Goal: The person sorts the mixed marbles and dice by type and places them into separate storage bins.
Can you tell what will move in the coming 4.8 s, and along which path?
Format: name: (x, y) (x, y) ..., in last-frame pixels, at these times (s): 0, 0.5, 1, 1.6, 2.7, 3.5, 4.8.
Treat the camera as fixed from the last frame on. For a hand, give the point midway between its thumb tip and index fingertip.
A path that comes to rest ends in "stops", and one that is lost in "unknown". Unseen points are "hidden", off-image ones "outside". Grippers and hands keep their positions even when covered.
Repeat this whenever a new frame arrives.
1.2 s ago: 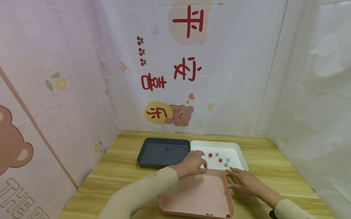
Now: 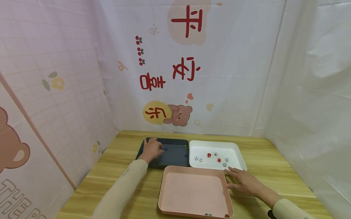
blue glass marble: (163, 151) (156, 151) (165, 149) stops
teal glass marble: (206, 214) (206, 214) (206, 214) (206, 214) (206, 214) (206, 214) (207, 207)
left hand: (163, 151) (156, 151) (157, 149) (170, 152) (198, 211) (206, 215) (208, 211)

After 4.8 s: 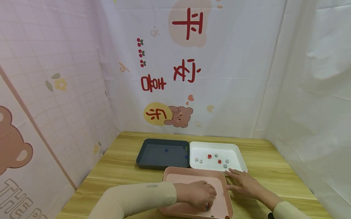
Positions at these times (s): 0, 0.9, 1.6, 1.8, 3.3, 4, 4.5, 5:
teal glass marble: (207, 209) (193, 167) (170, 150) (167, 150) hidden (167, 151) stops
left hand: (208, 213) (194, 170) (170, 152) (166, 151) (174, 150) (203, 177) (214, 211) (213, 218)

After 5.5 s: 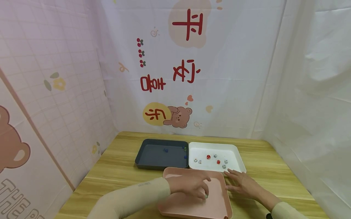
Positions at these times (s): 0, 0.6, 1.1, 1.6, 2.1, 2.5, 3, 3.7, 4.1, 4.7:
green glass marble: (206, 196) (188, 167) (178, 162) (171, 156) (165, 153) (161, 152) (163, 152) (165, 150) stops
left hand: (207, 200) (188, 169) (179, 163) (172, 158) (165, 154) (161, 153) (162, 153) (165, 152) (173, 153) (192, 162)

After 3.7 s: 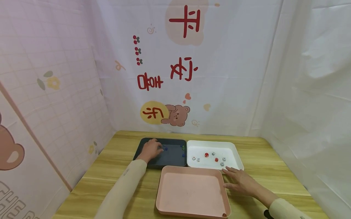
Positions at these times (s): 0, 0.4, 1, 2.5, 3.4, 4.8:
red glass marble: (224, 215) (224, 215) (224, 215) (224, 214) (220, 212) (181, 158)
left hand: (163, 150) (171, 151) (191, 160) (224, 217) (220, 217) (183, 159)

